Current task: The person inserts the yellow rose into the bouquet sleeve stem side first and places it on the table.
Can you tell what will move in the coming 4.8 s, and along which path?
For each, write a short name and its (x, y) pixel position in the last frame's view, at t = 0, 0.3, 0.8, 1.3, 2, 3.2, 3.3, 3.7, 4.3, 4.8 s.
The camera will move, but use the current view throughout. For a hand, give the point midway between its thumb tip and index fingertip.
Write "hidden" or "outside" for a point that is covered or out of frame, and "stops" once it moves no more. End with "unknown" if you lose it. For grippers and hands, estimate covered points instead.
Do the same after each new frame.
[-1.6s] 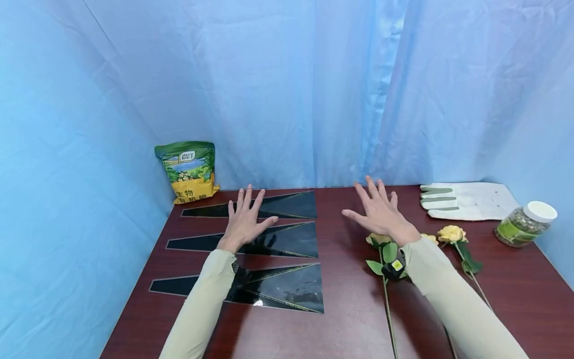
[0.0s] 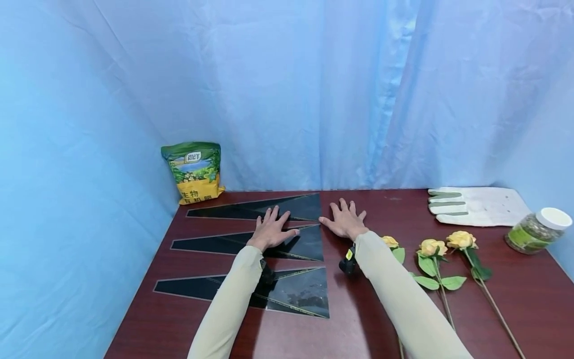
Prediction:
right hand: (331, 210) (331, 208) (328, 206) (323, 205) (318, 199) (313, 199) (312, 199) (309, 200) (312, 201) (320, 203)

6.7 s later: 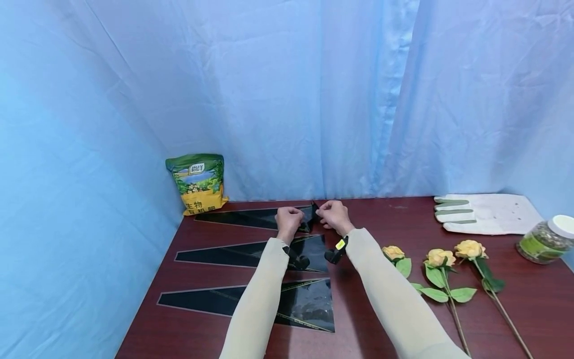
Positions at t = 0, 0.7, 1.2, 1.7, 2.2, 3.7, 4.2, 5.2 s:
yellow rose with stem: (395, 260) (395, 260) (395, 260) (395, 260) (395, 260) (395, 260) (409, 306) (411, 285)
right hand: (322, 210) (323, 211) (328, 200) (370, 198) (415, 256) (403, 313) (405, 316) (406, 295)

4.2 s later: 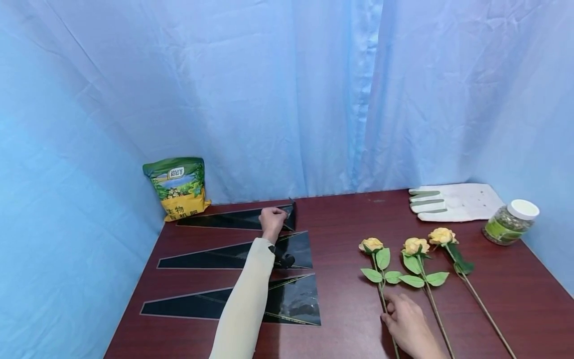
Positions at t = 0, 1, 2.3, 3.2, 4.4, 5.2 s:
yellow rose with stem: (381, 291) (380, 273) (410, 237) (403, 212) (362, 195) (343, 189)
right hand: (385, 304) (385, 284) (395, 238) (395, 211) (359, 195) (339, 191)

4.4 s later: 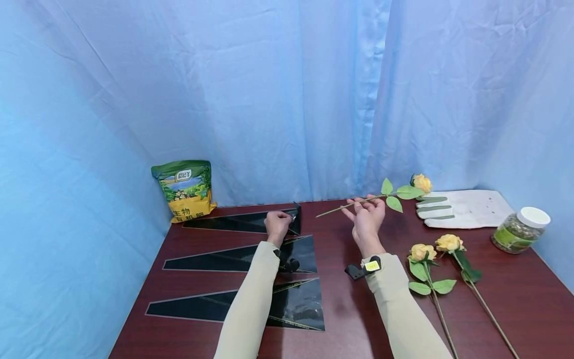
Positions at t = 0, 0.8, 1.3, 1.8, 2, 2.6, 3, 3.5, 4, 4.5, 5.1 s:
black cone-shaped bouquet sleeve: (253, 222) (253, 222) (254, 222) (254, 222) (255, 221) (259, 223) (262, 223) (265, 221) stops
yellow rose with stem: (368, 199) (348, 194) (340, 195) (342, 195) (342, 196) (335, 196) (324, 199) (319, 202) (317, 202) stops
left hand: (296, 218) (296, 218) (296, 218) (297, 217) (300, 214) (309, 206) (310, 204) (312, 202) stops
right hand: (364, 199) (344, 195) (336, 195) (340, 195) (340, 195) (334, 195) stops

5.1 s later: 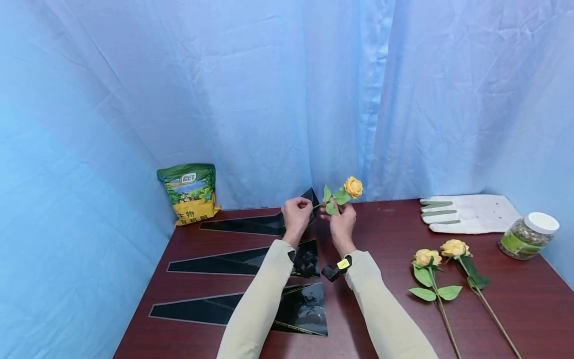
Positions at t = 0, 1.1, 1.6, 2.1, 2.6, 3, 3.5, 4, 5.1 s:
black cone-shaped bouquet sleeve: (270, 224) (270, 222) (271, 222) (273, 223) (273, 225) (282, 227) (269, 225) stops
yellow rose with stem: (317, 207) (317, 208) (318, 208) (318, 210) (319, 209) (311, 212) (310, 214) (313, 215) (313, 220)
left hand: (315, 203) (316, 200) (317, 201) (319, 201) (320, 197) (305, 192) (313, 212) stops
right hand: (333, 198) (327, 202) (332, 203) (332, 203) (332, 202) (335, 203) (336, 203) (343, 203) (355, 197)

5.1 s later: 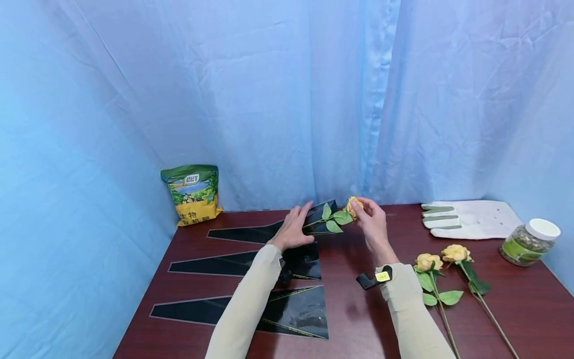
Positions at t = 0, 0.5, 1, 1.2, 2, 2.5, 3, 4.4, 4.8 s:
right hand: (357, 200) (353, 204) (353, 204) (354, 207) (351, 208) (349, 208) (349, 211) (343, 212) (334, 220)

